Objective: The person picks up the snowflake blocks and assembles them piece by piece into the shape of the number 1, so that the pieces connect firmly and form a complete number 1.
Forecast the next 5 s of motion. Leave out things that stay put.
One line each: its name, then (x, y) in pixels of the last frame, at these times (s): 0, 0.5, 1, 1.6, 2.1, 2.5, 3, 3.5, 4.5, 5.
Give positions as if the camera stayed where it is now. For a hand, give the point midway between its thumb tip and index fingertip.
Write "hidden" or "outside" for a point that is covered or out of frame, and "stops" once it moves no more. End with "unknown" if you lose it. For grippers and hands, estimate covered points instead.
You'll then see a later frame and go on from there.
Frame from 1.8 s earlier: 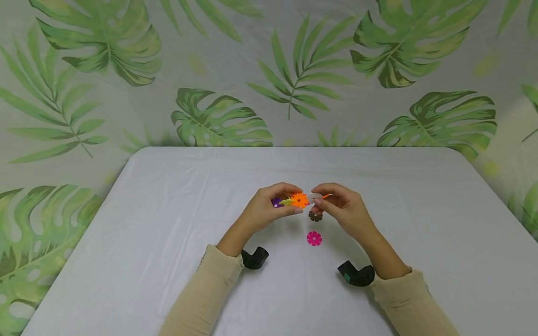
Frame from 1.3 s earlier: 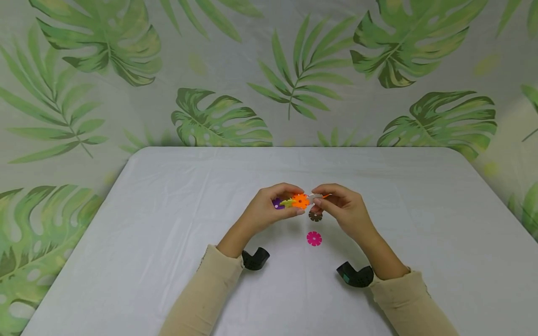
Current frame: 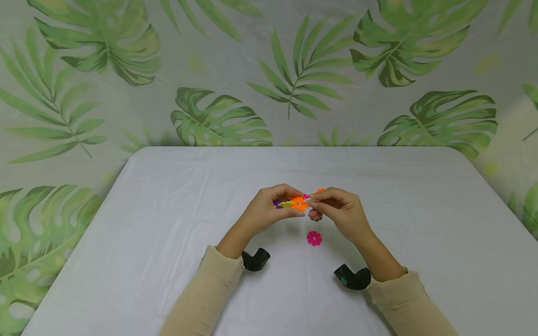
multicolored snowflake block chain: (288, 203) (288, 203) (287, 203) (286, 204) (285, 202) (285, 203) (283, 204) (280, 202) (273, 196) (273, 196)
white snowflake block: (310, 201) (311, 199) (310, 200) (308, 201) (307, 201) (306, 202) (303, 204) (301, 200) (294, 194) (294, 193)
left hand: (306, 204) (306, 203) (306, 203) (307, 202) (305, 201) (306, 202) (306, 204) (303, 201) (296, 194) (295, 193)
right hand: (314, 204) (315, 201) (317, 198) (314, 199) (314, 199) (315, 198) (312, 200) (315, 197) (323, 200) (319, 217)

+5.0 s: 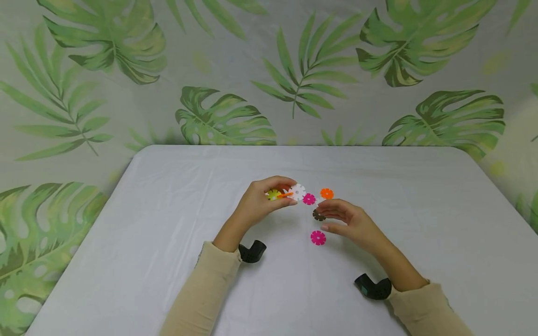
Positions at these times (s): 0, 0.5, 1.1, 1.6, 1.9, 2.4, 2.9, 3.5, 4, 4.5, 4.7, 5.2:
pink snowflake block: (319, 238) (319, 238) (319, 238) (318, 237) (318, 237) (319, 233) (322, 224) (327, 206) (321, 192) (317, 190) stops
right hand: (323, 216) (320, 229) (317, 233) (317, 236) (317, 237) (318, 230) (321, 221) (328, 203) (322, 191) stops

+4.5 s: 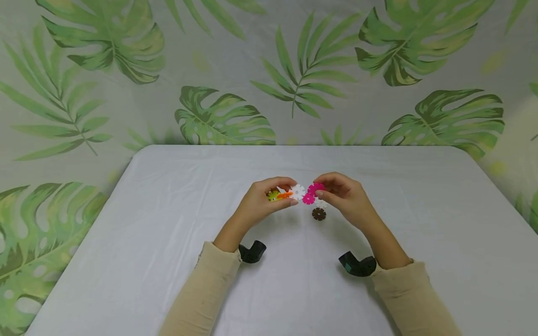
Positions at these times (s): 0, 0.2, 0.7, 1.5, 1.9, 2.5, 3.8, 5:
pink snowflake block: (316, 189) (315, 191) (314, 191) (313, 194) (313, 194) (313, 195) (311, 197) (307, 196)
right hand: (319, 189) (318, 191) (317, 193) (316, 197) (315, 197) (315, 199) (314, 201) (314, 196)

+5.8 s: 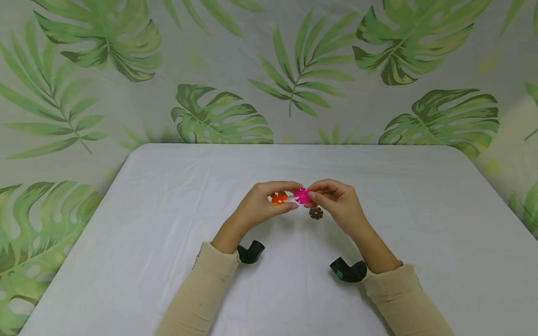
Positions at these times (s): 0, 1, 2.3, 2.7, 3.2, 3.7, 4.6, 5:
brown snowflake block: (316, 213) (316, 213) (316, 213) (316, 213) (315, 214) (315, 214) (316, 212) (319, 200)
right hand: (312, 194) (310, 194) (324, 200) (321, 207) (319, 210) (316, 211) (316, 211) (318, 200)

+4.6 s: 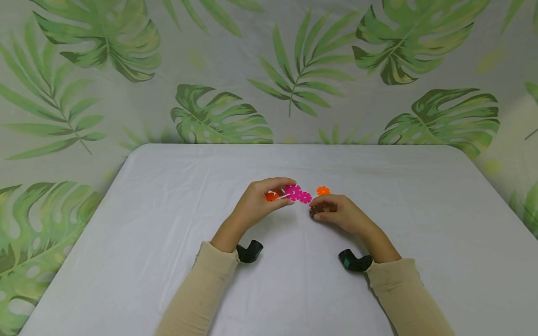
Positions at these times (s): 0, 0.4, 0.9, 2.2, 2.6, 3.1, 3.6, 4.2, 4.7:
brown snowflake block: (316, 212) (318, 201) (318, 191) (311, 193) (310, 194) stops
right hand: (316, 211) (318, 200) (321, 190) (316, 194) (315, 194) (315, 196) stops

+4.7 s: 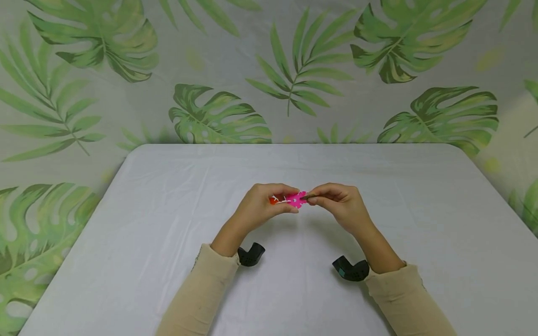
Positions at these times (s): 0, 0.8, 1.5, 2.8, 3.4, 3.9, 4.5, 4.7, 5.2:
white snowflake block: (284, 200) (283, 201) (280, 203) (278, 200) (277, 200) (276, 200) (273, 198) (271, 196) (269, 194)
pink snowflake block: (295, 201) (294, 201) (291, 202) (290, 203) (287, 203) (284, 202) (282, 199) (280, 197) (278, 195)
brown snowflake block: (307, 197) (306, 198) (303, 198) (301, 200) (299, 199) (297, 199) (293, 196) (292, 195) (290, 193)
right hand: (313, 199) (311, 201) (308, 202) (309, 197) (309, 197) (306, 197) (314, 190) (320, 184) (327, 185)

